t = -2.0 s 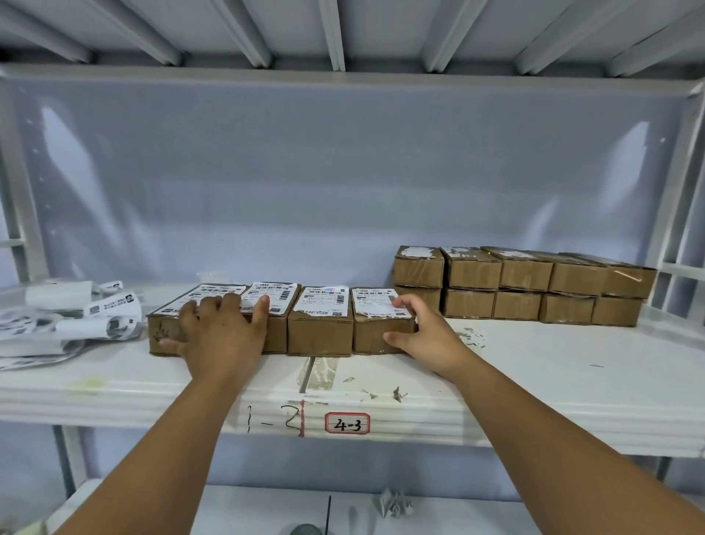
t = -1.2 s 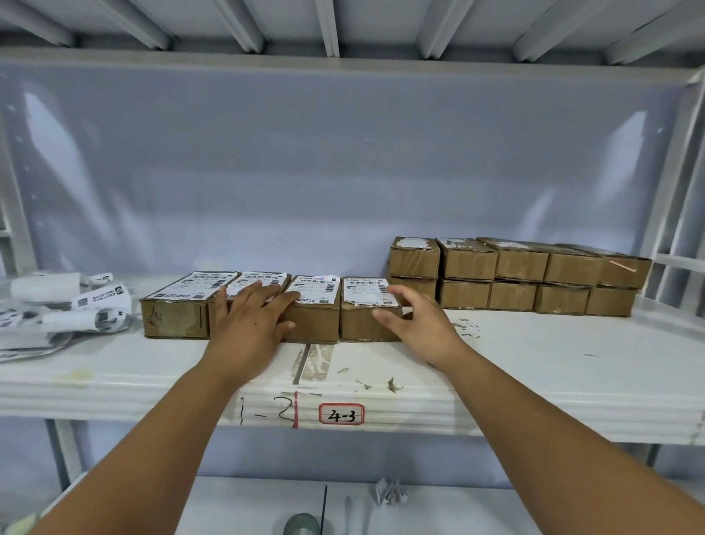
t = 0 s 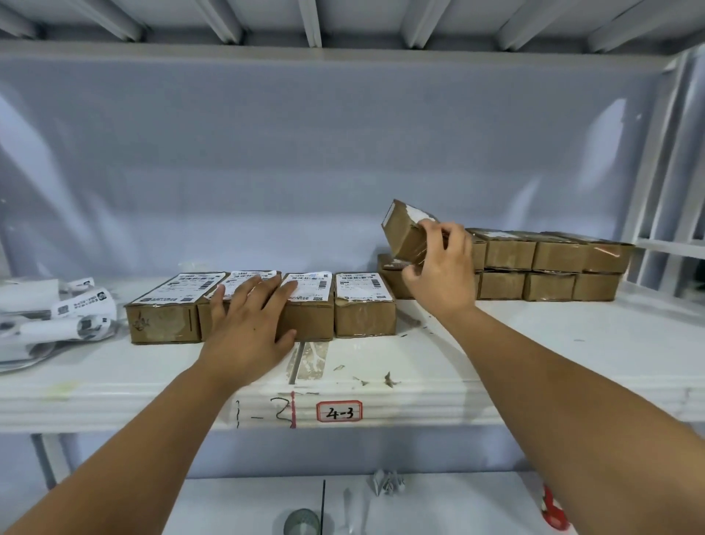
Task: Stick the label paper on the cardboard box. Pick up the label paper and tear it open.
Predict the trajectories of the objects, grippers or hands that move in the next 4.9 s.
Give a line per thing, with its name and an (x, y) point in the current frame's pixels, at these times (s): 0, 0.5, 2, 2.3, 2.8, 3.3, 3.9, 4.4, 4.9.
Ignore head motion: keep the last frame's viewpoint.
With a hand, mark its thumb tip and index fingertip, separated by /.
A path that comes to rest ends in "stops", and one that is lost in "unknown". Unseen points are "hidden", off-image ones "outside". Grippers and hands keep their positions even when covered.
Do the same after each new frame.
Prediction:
small cardboard box with large white patch: (412, 232) (417, 299) (413, 305) (421, 301) stops
curled white shipping label: (66, 329) (66, 329) (66, 329) (66, 329) (66, 329) (69, 320) (14, 289) outside outside
left hand: (296, 324)/(293, 274) (281, 347)/(282, 305) (291, 334)/(292, 289) (241, 312)/(240, 287) (50, 346)/(28, 314) (87, 334)/(71, 321) (36, 311)/(31, 299) outside outside
right hand: (412, 264)/(425, 224) (426, 329)/(418, 282) (430, 314)/(418, 282) (352, 292)/(337, 274) (134, 338)/(120, 327) (132, 347)/(124, 342) (124, 347)/(122, 338) (110, 361)/(88, 329) (51, 369)/(18, 324)

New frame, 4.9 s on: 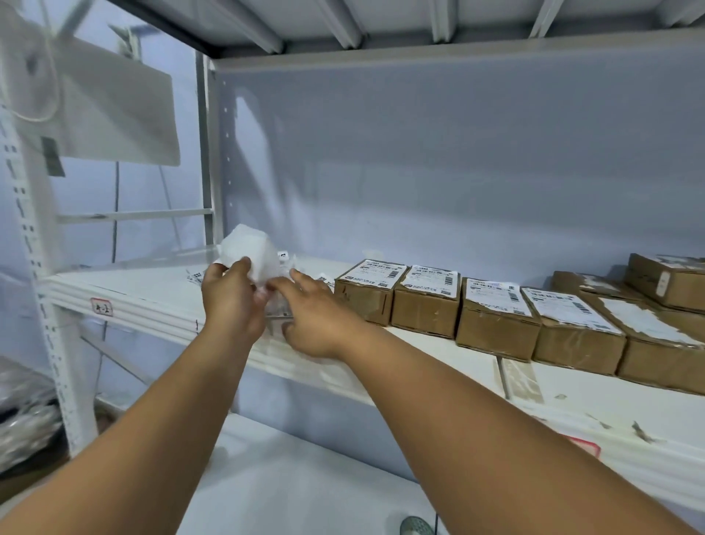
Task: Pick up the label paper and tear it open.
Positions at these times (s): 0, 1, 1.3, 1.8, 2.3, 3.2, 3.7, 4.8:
curled white shipping label: (249, 254) (199, 263) (203, 223) (285, 211) (474, 271) outside outside outside
left hand: (247, 263)/(245, 259) (172, 262)/(178, 251) (174, 213)/(184, 213) (277, 241)/(286, 225) (458, 282)/(456, 294) outside outside outside
right hand: (288, 323)/(269, 281) (264, 321)/(263, 308) (266, 320)/(264, 307) (343, 244)/(326, 270) (462, 234)/(446, 251) outside outside outside

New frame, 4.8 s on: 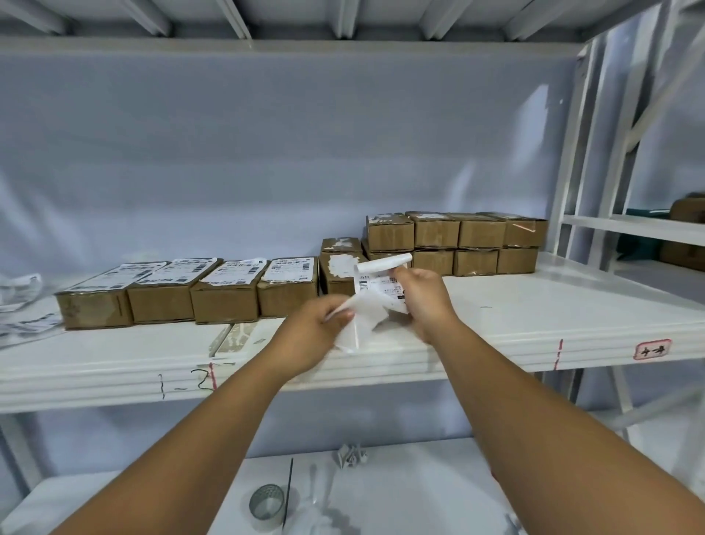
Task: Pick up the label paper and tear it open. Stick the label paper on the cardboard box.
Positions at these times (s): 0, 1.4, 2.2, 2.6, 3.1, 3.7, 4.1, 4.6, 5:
curled white shipping label: (382, 280) (108, 232) (148, 226) (197, 218) (275, 248) (304, 232) (312, 221) (347, 240) (353, 248)
translucent white backing paper: (358, 320) outside (27, 290) (27, 290) (27, 290) (27, 290) (27, 290) hidden hidden
left hand: (354, 309)/(360, 322) (32, 246)/(35, 256) (119, 225)/(102, 226) (197, 249)/(196, 199) (232, 231)/(256, 191) (276, 249)/(298, 247) (302, 236)/(305, 218) (347, 245)/(344, 222) (355, 257)/(346, 230)
right hand: (389, 268)/(381, 277) (122, 204)/(119, 235) (157, 204)/(171, 231) (212, 234)/(205, 219) (291, 249)/(279, 207) (322, 213)/(298, 182) (347, 214)/(361, 197) (359, 229)/(354, 245) (370, 250)/(356, 243)

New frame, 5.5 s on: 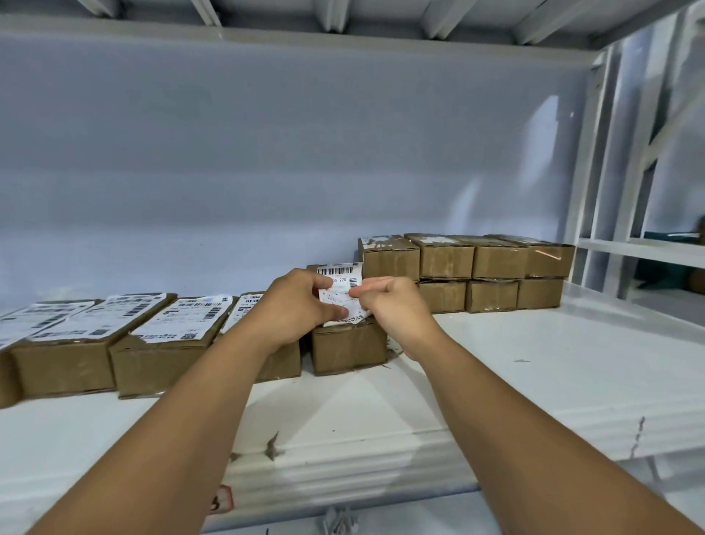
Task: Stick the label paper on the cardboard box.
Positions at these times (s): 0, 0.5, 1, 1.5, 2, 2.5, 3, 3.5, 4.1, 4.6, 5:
curled white shipping label: (342, 292) (341, 291) (349, 301) (358, 309) (357, 312) (358, 318) (358, 315) (352, 322) (343, 323) (337, 317) (338, 310)
left hand: (350, 308)/(334, 277) (353, 314)/(341, 285) (348, 311)/(364, 309) (351, 319)/(373, 312) (371, 329)/(377, 313) (382, 329)/(377, 318) (383, 329)/(366, 297) (368, 314)/(369, 309) (329, 313)/(356, 311) (335, 349)/(349, 316) (337, 268)/(336, 274)
right hand: (359, 294)/(344, 288) (347, 303)/(341, 293) (351, 305)/(336, 304) (372, 305)/(353, 302) (367, 311)/(346, 299) (363, 305)/(340, 294) (358, 310)/(342, 293) (369, 331)/(349, 301) (345, 317)/(333, 294) (343, 309)/(338, 293) (346, 281)/(345, 300)

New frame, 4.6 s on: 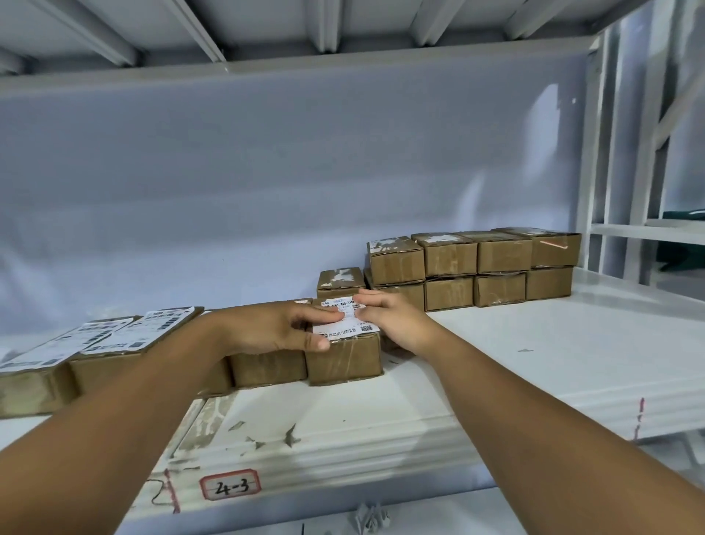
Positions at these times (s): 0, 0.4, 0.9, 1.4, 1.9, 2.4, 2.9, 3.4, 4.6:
small cardboard box with torn label residue: (340, 283) (340, 283) (354, 281) (324, 243) (375, 223) (411, 320) (401, 325) (403, 324) (389, 305)
left hand: (341, 348)/(355, 317) (344, 273)/(344, 279) (367, 272)/(355, 270) (341, 232)/(304, 226) (403, 257)/(372, 232) (367, 337)/(358, 310) (364, 342)/(354, 312) (360, 341)/(355, 310) outside
right hand: (352, 311)/(347, 297) (352, 286)/(354, 303) (362, 294)/(358, 305) (364, 279)/(361, 293) (385, 239)/(403, 222) (449, 289)/(440, 309) (417, 296)/(433, 292) (414, 299)/(422, 297) outside

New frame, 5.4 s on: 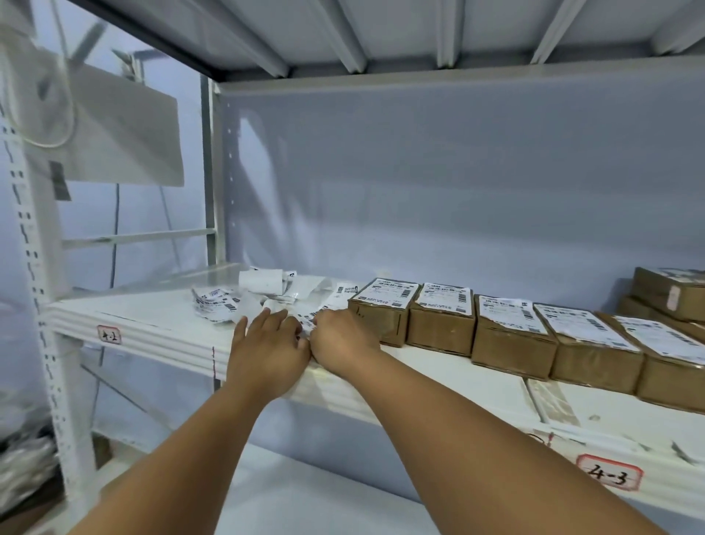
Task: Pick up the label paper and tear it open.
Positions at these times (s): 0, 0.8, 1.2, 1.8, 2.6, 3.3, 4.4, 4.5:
white printed shipping label: (283, 317) (284, 310) (273, 304) (239, 280) (413, 287) (614, 291) (452, 292) (429, 289)
translucent white backing paper: hidden hidden hidden hidden hidden (637, 312) (638, 265) (591, 270)
left hand: (301, 336)/(300, 327) (301, 337)/(305, 307) (303, 335)/(299, 302) (238, 289)/(227, 272) (401, 308)/(426, 291) (605, 311)/(607, 316) (432, 313)/(437, 291) (414, 306)/(434, 285)
right hand: (321, 329)/(320, 327) (334, 317)/(328, 311) (333, 319)/(326, 306) (300, 318)/(313, 312) (437, 288)/(431, 299) (604, 315)/(605, 329) (699, 307)/outside (658, 308)/(669, 281)

